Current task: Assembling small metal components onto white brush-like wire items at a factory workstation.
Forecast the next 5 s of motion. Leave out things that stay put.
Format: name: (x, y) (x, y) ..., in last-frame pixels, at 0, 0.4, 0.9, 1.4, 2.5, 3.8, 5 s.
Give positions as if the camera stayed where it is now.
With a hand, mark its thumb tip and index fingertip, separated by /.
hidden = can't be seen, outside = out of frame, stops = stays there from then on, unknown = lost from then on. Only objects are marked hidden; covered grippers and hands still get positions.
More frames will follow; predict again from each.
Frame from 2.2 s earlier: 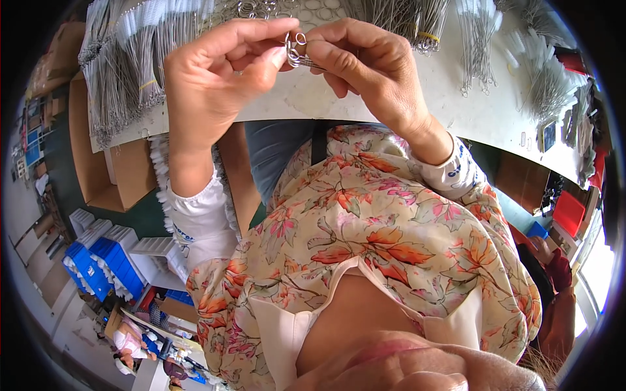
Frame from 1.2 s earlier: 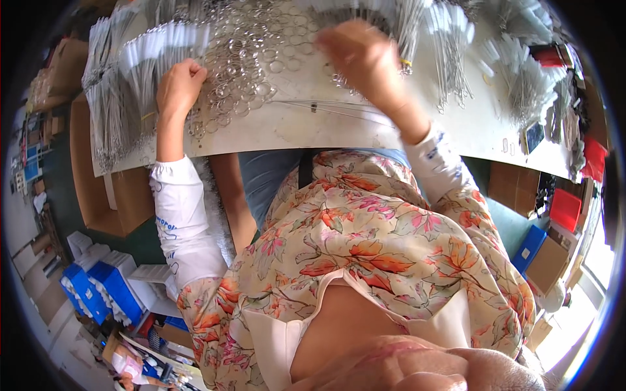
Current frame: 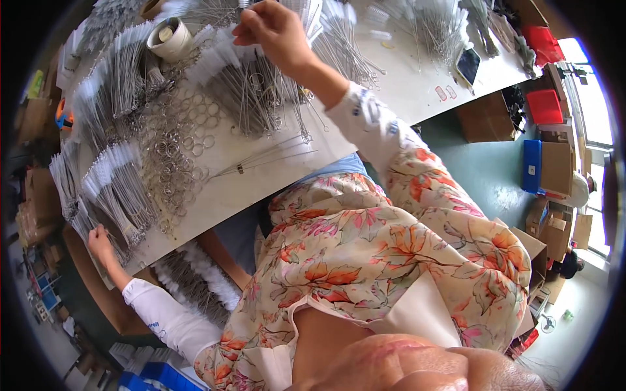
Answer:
small bunch of white wire brushes: (293, 83) (311, 129) hidden hidden (346, 60) (316, 64) (331, 121)
a few white-tipped wire brushes: (80, 210) (75, 194) (353, 158) (241, 47) (173, 113) (278, 25) hidden
left hand: (99, 224)/(102, 229) (95, 205)/(92, 192) (327, 167)/(332, 154) (253, 51)/(253, 52) (177, 133)/(198, 127) (291, 45)/(288, 34) (279, 108)/(271, 90)
right hand: (245, 14)/(242, 22) outside outside (399, 41)/(401, 37) (340, 31)/(345, 28) outside (333, 122)/(337, 120)

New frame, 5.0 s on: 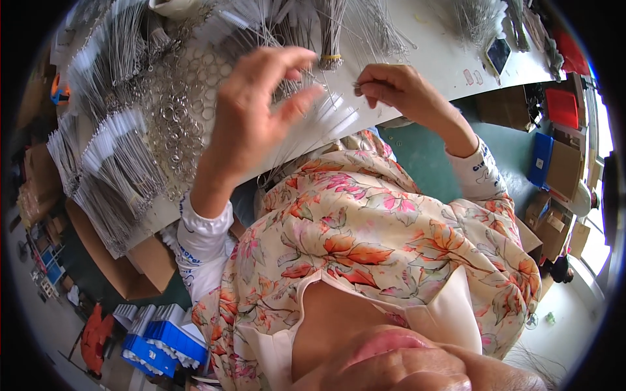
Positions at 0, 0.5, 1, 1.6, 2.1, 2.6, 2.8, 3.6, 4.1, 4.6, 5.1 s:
set of white wire brushes on a metal ring: (315, 132) (315, 132) (302, 135) (266, 159) (192, 185) (122, 171) (111, 165) (108, 140) (103, 189) (170, 255) (190, 222)
small bunch of white wire brushes: (364, 92) (352, 154) (421, 95) (249, 200) (207, 200) (107, 174) (108, 151) (137, 107) (104, 215) hidden hidden
left hand: (312, 78)/(303, 56) (324, 157)/(314, 150) (256, 189)/(254, 190) (214, 204)/(211, 195) (169, 207)/(149, 187) (90, 189)/(62, 174) (72, 179)/(58, 150) (68, 153)/(73, 132) (46, 221)/(47, 204) (157, 264)/(158, 257) (222, 221)/(214, 213)
right hand: (366, 94)/(370, 92) (321, 150)/(330, 161) (363, 106)/(360, 101) (255, 194)/(255, 188) (211, 197)/(208, 192) (90, 183)/(100, 176) (96, 158)/(97, 150) (85, 139)/(89, 137) (90, 168)/(88, 164) outside outside

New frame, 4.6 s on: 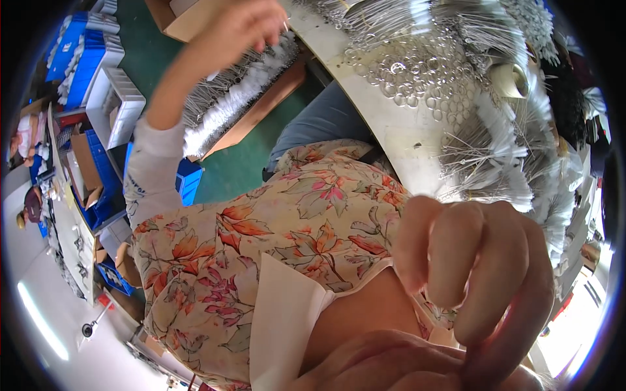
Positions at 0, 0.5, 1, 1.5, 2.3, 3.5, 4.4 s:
set of white wire brushes on a metal ring: (282, 41) (272, 54) hidden hidden hidden hidden hidden
small bunch of white wire brushes: hidden hidden hidden (540, 137) (544, 189) hidden hidden
left hand: (280, 23)/(285, 24) (282, 94)/(287, 83) outside outside (487, 4)/outside outside (555, 42)/(546, 49)
right hand: (478, 373)/(472, 370) (544, 323)/(515, 340) unknown

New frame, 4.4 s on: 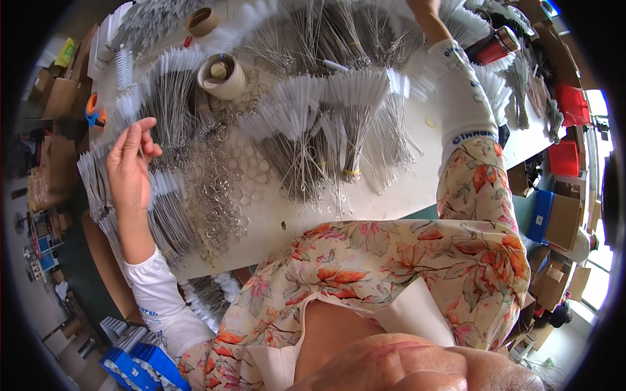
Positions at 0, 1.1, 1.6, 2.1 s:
small bunch of white wire brushes: hidden (376, 197) (356, 248) (351, 194)
a few white-tipped wire brushes: (127, 98) (361, 206) hidden hidden
left hand: (134, 124)/(151, 119) (353, 221)/(356, 214) (327, 240)/(329, 238) (258, 198)/(251, 193)
right hand: outside (383, 193)/(382, 193) (335, 234)/(337, 242) (350, 201)/(348, 197)

